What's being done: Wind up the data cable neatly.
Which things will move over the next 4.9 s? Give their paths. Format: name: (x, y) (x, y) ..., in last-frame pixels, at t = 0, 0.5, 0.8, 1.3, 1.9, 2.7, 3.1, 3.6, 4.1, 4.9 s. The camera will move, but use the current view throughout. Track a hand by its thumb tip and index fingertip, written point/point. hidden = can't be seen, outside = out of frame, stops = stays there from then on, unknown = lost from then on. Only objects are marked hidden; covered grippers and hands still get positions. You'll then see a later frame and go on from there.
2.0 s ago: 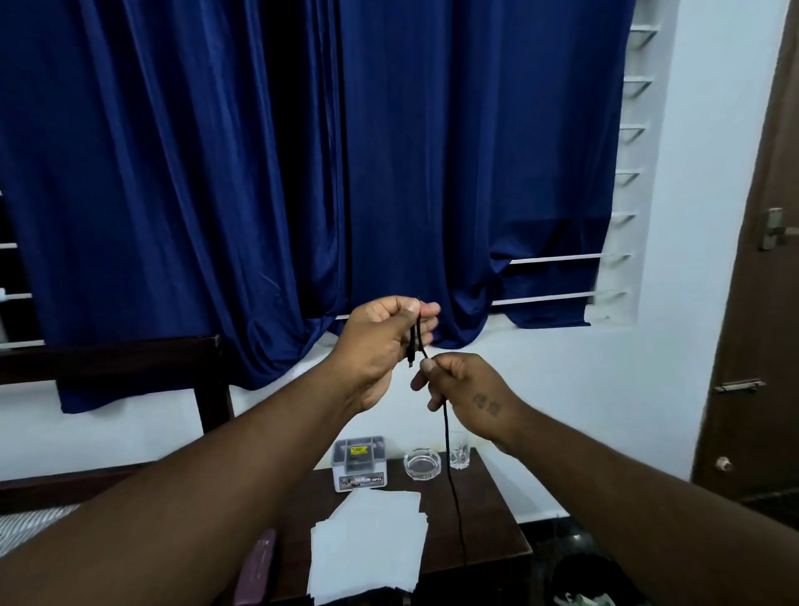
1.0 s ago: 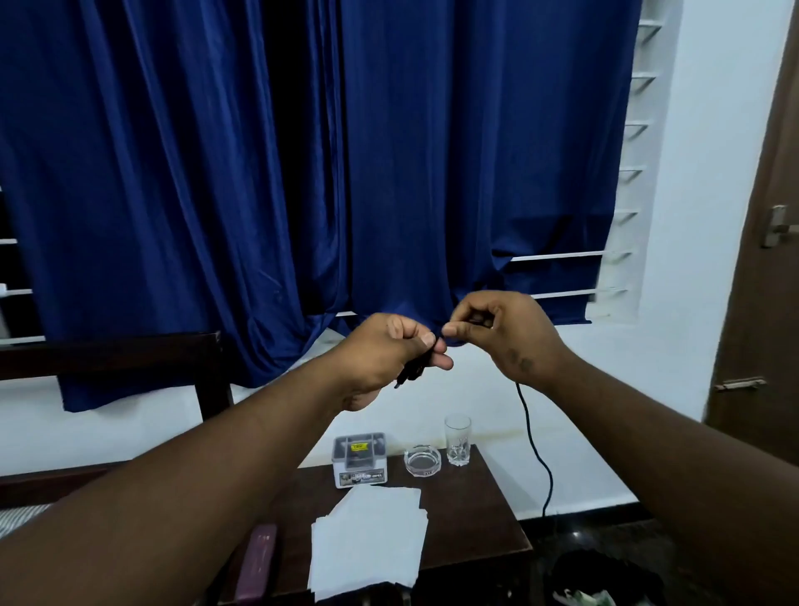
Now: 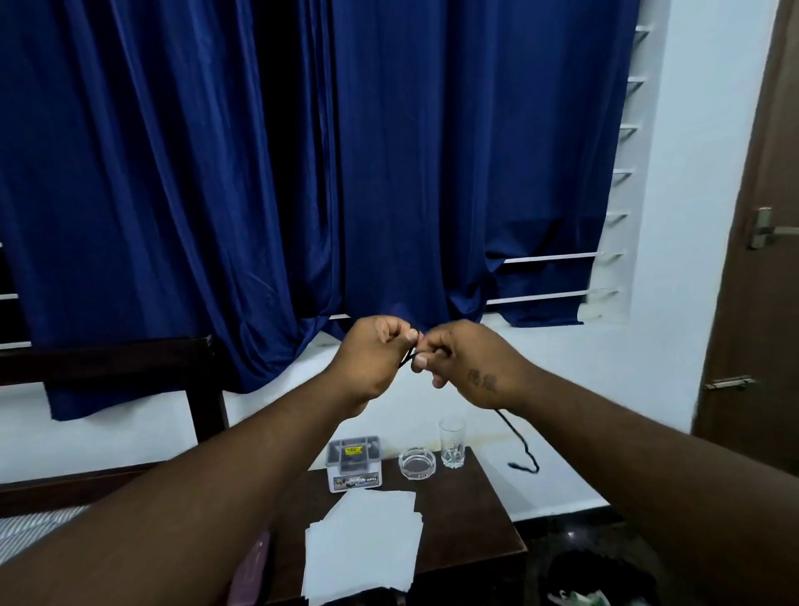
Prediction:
black data cable: (411, 352) (412, 365) (418, 367) (410, 347) (416, 358) (420, 362) (404, 355) (408, 355) (418, 349) (413, 368)
left hand: (409, 331)/(416, 353) (416, 338)/(430, 359) (430, 340)/(438, 353) (413, 320)/(426, 328) (419, 353)/(414, 375) (421, 328)/(433, 346) (398, 318)/(412, 335) (397, 321)/(415, 333) (393, 335)/(417, 340) (390, 361)/(393, 372)
right hand: (418, 358)/(418, 370) (429, 336)/(438, 343) (442, 324)/(443, 329) (416, 379)/(404, 394) (421, 358)/(438, 369) (437, 353)/(429, 354) (414, 383)/(407, 399) (422, 346)/(399, 364) (430, 348)/(417, 359) (445, 387)/(435, 384)

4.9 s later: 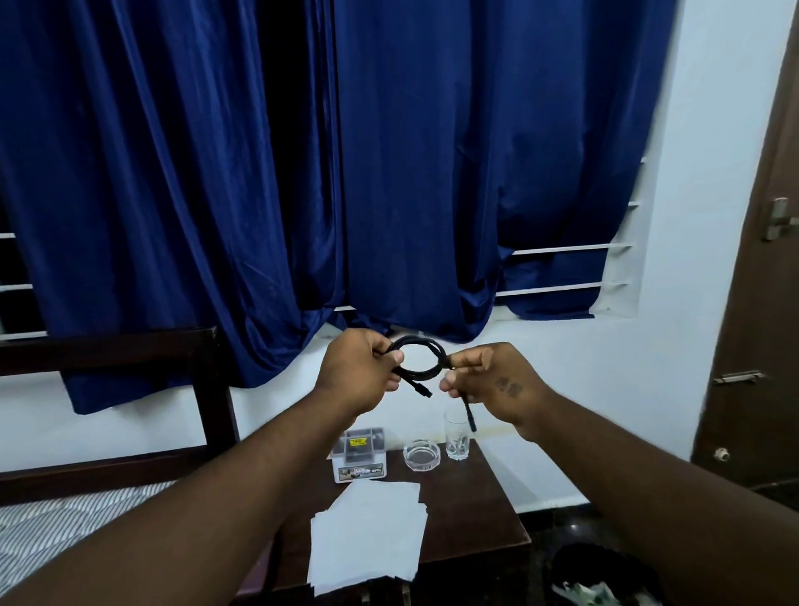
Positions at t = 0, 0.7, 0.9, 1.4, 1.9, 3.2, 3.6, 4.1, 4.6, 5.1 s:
black data cable: (418, 359) (437, 368) (432, 362) (429, 356) (405, 351) (428, 352) (430, 350) (429, 347) (433, 351) (417, 354)
left hand: (395, 352)/(398, 363) (412, 364)/(412, 374) (410, 360)/(411, 370) (406, 354)/(412, 366) (384, 341)/(385, 355) (404, 349)/(410, 351) (406, 346)/(411, 348) (406, 347)/(412, 353) (414, 351)/(417, 357) (398, 351)/(404, 357)
right hand: (451, 378)/(441, 375) (460, 335)/(461, 334) (448, 361)/(455, 349) (416, 360)/(433, 359) (426, 397)/(435, 390) (438, 350)/(447, 345) (440, 348)/(454, 339) (440, 349)/(459, 332) (430, 352)/(443, 340) (414, 361)/(444, 353)

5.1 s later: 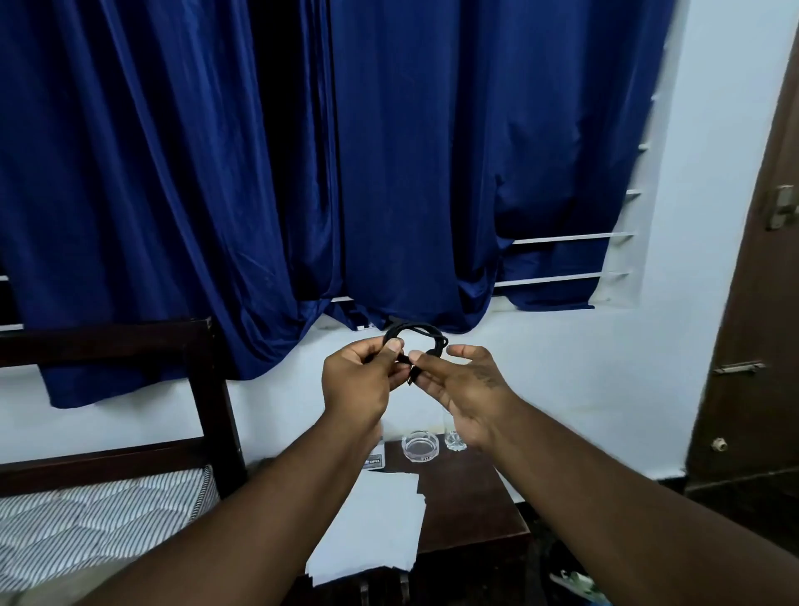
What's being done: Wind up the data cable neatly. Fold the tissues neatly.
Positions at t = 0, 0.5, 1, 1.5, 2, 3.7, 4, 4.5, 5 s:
black data cable: (415, 345) (396, 360) (330, 420) (285, 466) (279, 471) stops
stack of white tissues: (370, 527) (370, 527) (370, 527) (370, 527) (370, 527) (370, 527) (370, 527) (362, 526) (355, 519)
left hand: (395, 342)/(402, 348) (379, 363)/(384, 368) (315, 425)/(312, 431) (275, 468)/(274, 476) (271, 471)/(267, 483) (332, 501)/(338, 493) (363, 522)/(360, 508) (371, 527)/(367, 512) (343, 489)/(324, 488)
right hand: (412, 352)/(443, 344) (397, 363)/(420, 354) (334, 422)/(356, 421) (283, 468)/(302, 458) (283, 470)/(290, 462) (376, 463)/(375, 463) (405, 497)/(397, 489) (371, 508)/(382, 485) (369, 502)/(373, 493)

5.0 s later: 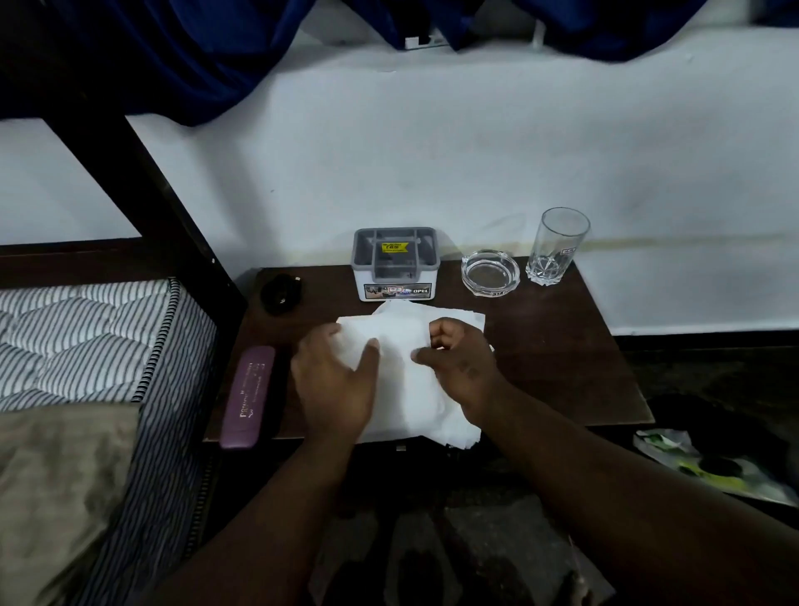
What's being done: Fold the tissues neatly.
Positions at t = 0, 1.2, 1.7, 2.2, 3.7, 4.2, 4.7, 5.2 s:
stack of white tissues: (390, 375) (382, 374) (381, 371) (385, 366) (369, 358) (361, 351) (353, 350) (349, 352)
white tissue: (458, 320) (450, 346) (442, 330) (500, 277) hidden hidden hidden hidden
white tissue: hidden hidden hidden (456, 381) (456, 381) (443, 370) (440, 362) (461, 326)
left hand: (373, 342)/(343, 332) (367, 371)/(363, 360) (365, 370)/(362, 357) (362, 381)/(368, 354) (355, 369)/(357, 345) (348, 361)/(348, 337) (340, 360)/(340, 334) (335, 364)/(337, 335)
right hand: (412, 358)/(419, 347) (455, 320)/(468, 306) (450, 328)/(459, 310) (520, 262)/(535, 242) (473, 355)/(488, 344) (452, 344)/(465, 336) (451, 338)/(461, 320) (489, 295)/(498, 263)

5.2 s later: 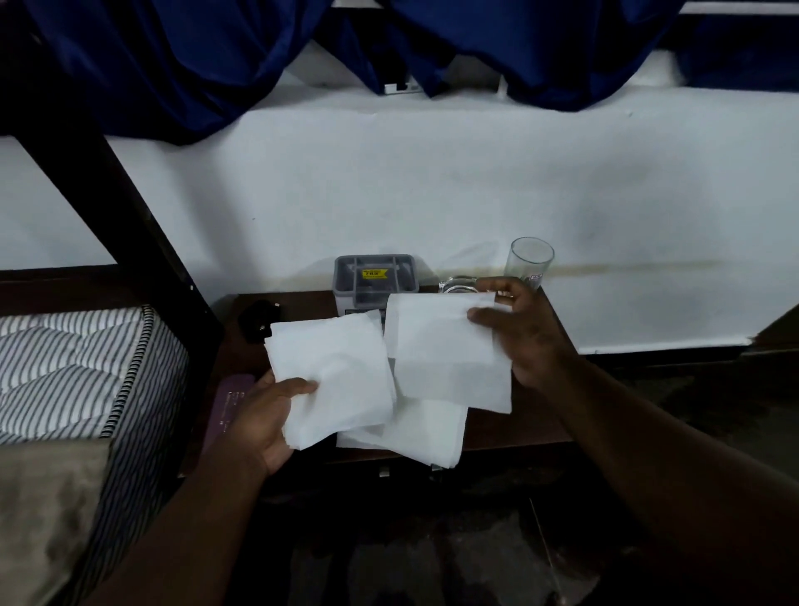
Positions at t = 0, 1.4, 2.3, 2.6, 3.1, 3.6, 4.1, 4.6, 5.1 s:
stack of white tissues: (333, 377) (377, 413) (385, 396) (388, 381) (379, 383) (377, 382) (359, 380) (313, 352) (301, 347)
white tissue: (448, 350) (351, 328) (350, 316) (379, 283) (363, 367) hidden hidden hidden hidden
white tissue: (424, 431) (424, 431) (424, 431) (424, 431) (424, 431) (424, 431) (424, 431) (405, 406) (400, 406)
left hand: (319, 390)/(321, 361) (333, 361)/(366, 356) (354, 402)/(369, 356) (358, 402)/(370, 348) (354, 362)/(364, 329) (337, 356)/(370, 345) (348, 397)/(346, 369) (306, 373)/(299, 349) (295, 369)/(288, 341)
right hand: (469, 320)/(476, 290) (407, 318)/(411, 292) (414, 255)/(434, 283) (438, 239)/(438, 254) (414, 317)/(436, 337) (405, 368)/(398, 358) (462, 335)/(469, 322) (428, 392)/(449, 364) (431, 394)/(439, 378)

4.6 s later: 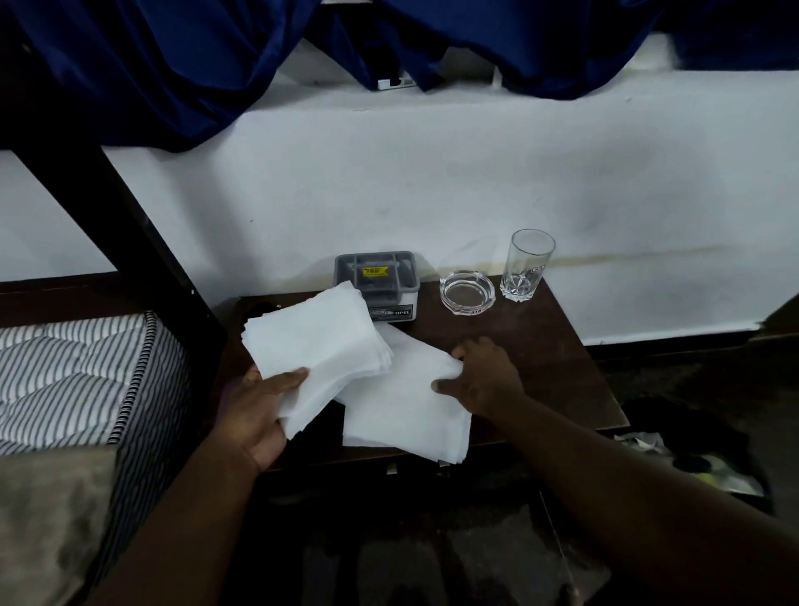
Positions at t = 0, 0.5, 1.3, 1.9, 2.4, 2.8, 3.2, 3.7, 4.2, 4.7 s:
stack of white tissues: (316, 351) (303, 347) (324, 360) (361, 368) (362, 363) (363, 372) (295, 349) (299, 346) (298, 347) (290, 353)
white tissue: (409, 402) (405, 402) (436, 304) (351, 358) hidden hidden hidden hidden hidden hidden
white tissues: hidden hidden (388, 438) (388, 438) (388, 438) (388, 438) (396, 386) (394, 385) (395, 388) (417, 361)
left hand: (309, 373)/(302, 349) (299, 369)/(291, 341) (317, 381)/(314, 346) (327, 362)/(341, 331) (321, 347)/(344, 332) (331, 367)/(342, 352) (277, 370)/(274, 346) (282, 367)/(278, 343) (280, 365)/(273, 340) (271, 370)/(265, 347)
right hand: (433, 387)/(454, 358) (437, 389)/(444, 372) (459, 282)/(457, 245) (375, 335)/(384, 297) (393, 328)/(404, 319) (385, 356)/(386, 342) (425, 356)/(444, 340) (415, 371)/(423, 352) (410, 343)/(409, 339) (445, 337)/(451, 329)

